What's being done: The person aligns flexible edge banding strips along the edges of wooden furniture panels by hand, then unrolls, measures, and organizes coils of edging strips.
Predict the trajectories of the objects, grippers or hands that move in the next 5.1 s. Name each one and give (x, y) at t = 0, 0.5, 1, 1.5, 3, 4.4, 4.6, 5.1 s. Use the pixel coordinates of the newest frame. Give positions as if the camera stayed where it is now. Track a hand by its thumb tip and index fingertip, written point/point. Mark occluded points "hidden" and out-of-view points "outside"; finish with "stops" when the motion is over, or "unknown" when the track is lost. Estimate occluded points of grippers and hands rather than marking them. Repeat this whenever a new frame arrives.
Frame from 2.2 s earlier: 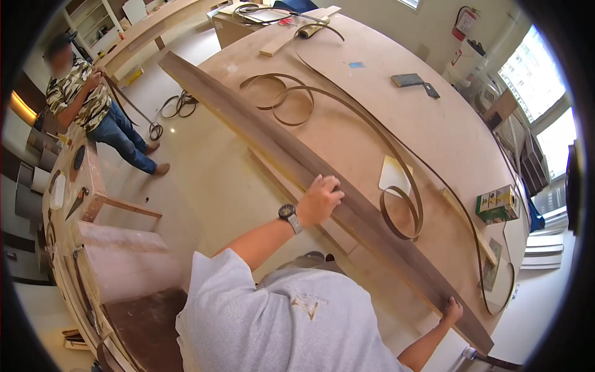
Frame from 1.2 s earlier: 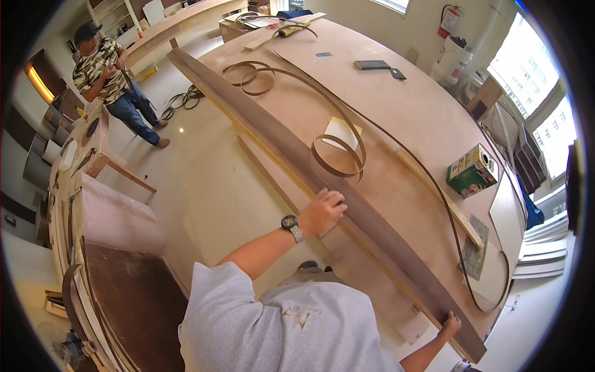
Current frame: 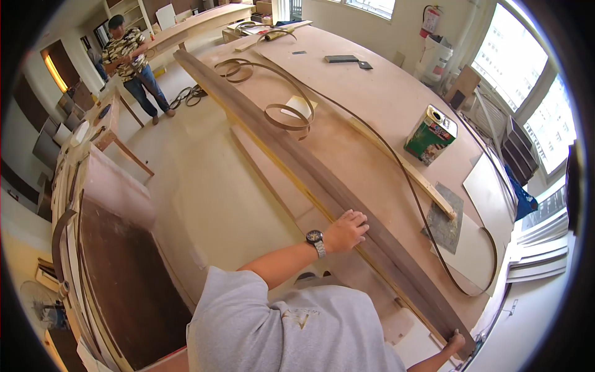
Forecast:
long dark-veneered wooden panel: (314, 177) (409, 272) (353, 216) (328, 192) (424, 292) (305, 154) stops
left hand: (363, 239)/(367, 227) (379, 258)/(387, 248) (392, 266)/(394, 254) (384, 253)/(380, 236) (394, 260)/(387, 244) (287, 194)/(286, 175) (247, 155)/(247, 146) (159, 198)/(160, 203)
right hand: (455, 331)/(459, 333) (463, 336)/(465, 341) (463, 343)/(466, 344) (469, 341)/(469, 343) (470, 353)/(469, 359) (380, 248)/(392, 243) (325, 168)/(335, 159) (200, 60)/(202, 50)

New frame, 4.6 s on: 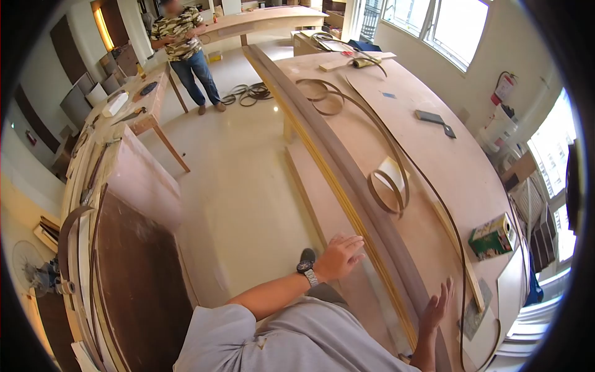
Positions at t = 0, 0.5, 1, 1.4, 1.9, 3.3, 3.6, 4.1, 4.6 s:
left hand: (362, 256)/(361, 241) (205, 228)/(204, 232) (199, 199)/(199, 202) (204, 88)/(204, 91) (229, 57)/(229, 60) (248, 40)/(246, 41) stops
right hand: (436, 296)/(443, 285) (309, 86)/(312, 72) (245, 49)/(253, 42) (240, 42)/(248, 36) (241, 47)/(249, 43) stops

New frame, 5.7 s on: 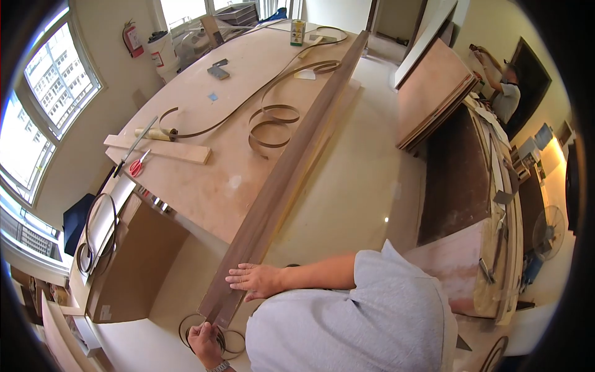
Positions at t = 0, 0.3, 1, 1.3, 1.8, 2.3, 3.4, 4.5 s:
left hand: (205, 324)/(203, 329) (207, 325)/(204, 328) (207, 326)/(204, 333) (204, 329)/(200, 335) (209, 328)/(208, 326) (209, 322)/(209, 323) (202, 330)/(206, 325) outside
right hand: (249, 301)/(233, 285) (248, 301)/(233, 286) (247, 301)/(233, 286) (246, 301)/(231, 287) (244, 295)/(231, 280) (269, 140)/(274, 134) (230, 264)/(217, 245) (230, 312)/(208, 307)

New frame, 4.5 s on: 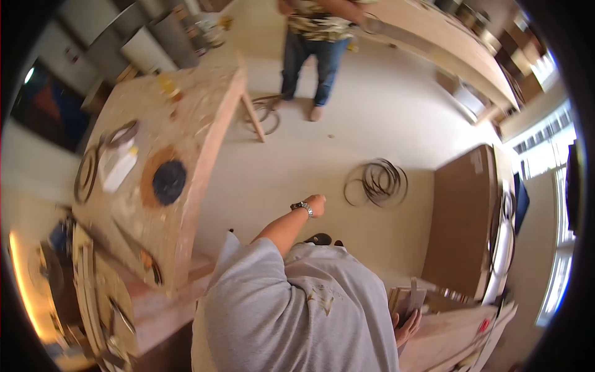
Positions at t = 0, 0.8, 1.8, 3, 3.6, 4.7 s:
left hand: (319, 207)/(320, 206) (165, 255)/(159, 250) (113, 235)/(107, 229) (129, 185)/(119, 175) (124, 163)/(118, 153) (82, 212)/(74, 208)
right hand: (399, 315)/(419, 311) (398, 327)/(407, 320) (377, 331)/(393, 328) (352, 285)/(353, 284) (335, 261)/(337, 261) (331, 237)/(330, 243)

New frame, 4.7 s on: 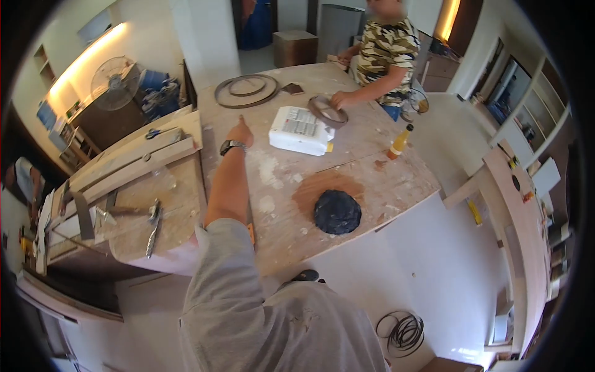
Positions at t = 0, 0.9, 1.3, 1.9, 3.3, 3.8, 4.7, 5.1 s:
left hand: (245, 132)/(238, 115) (329, 168)/(329, 139) (359, 164)/(353, 137) (373, 181)/(375, 169) (423, 289)/(422, 286) (439, 307)/(437, 306) (421, 319)/(420, 312) (419, 329)/(416, 327)
right hand: (386, 357)/(379, 359) (380, 366)/(378, 364) outside (362, 368)/(356, 368) (393, 362)/(388, 364) (413, 358)/(409, 364) (417, 325)/(414, 332) (414, 332)/(410, 333)

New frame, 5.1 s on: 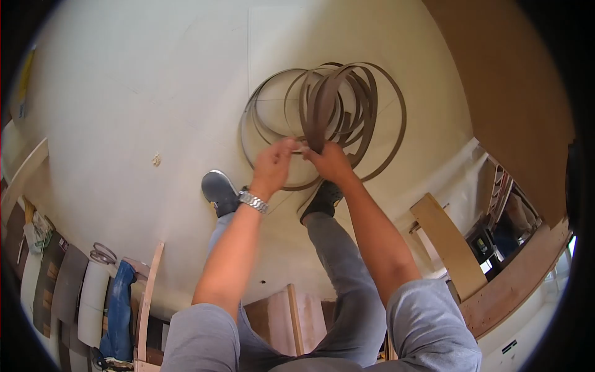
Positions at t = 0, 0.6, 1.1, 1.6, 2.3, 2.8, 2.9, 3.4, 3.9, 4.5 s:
large coil of brown edge banding: (342, 112) (448, 240) (465, 347) outside hidden hidden hidden hidden outside hidden
small coil of brown edge banding: (284, 126) (271, 127) (164, 177) hidden hidden hidden hidden hidden (471, 48) (471, 48)
left hand: (290, 142)/(285, 134) (230, 141)/(222, 137) (126, 318)/(109, 293) unknown
right hand: (304, 153)/(309, 145) (412, 292)/(417, 285) outside unknown

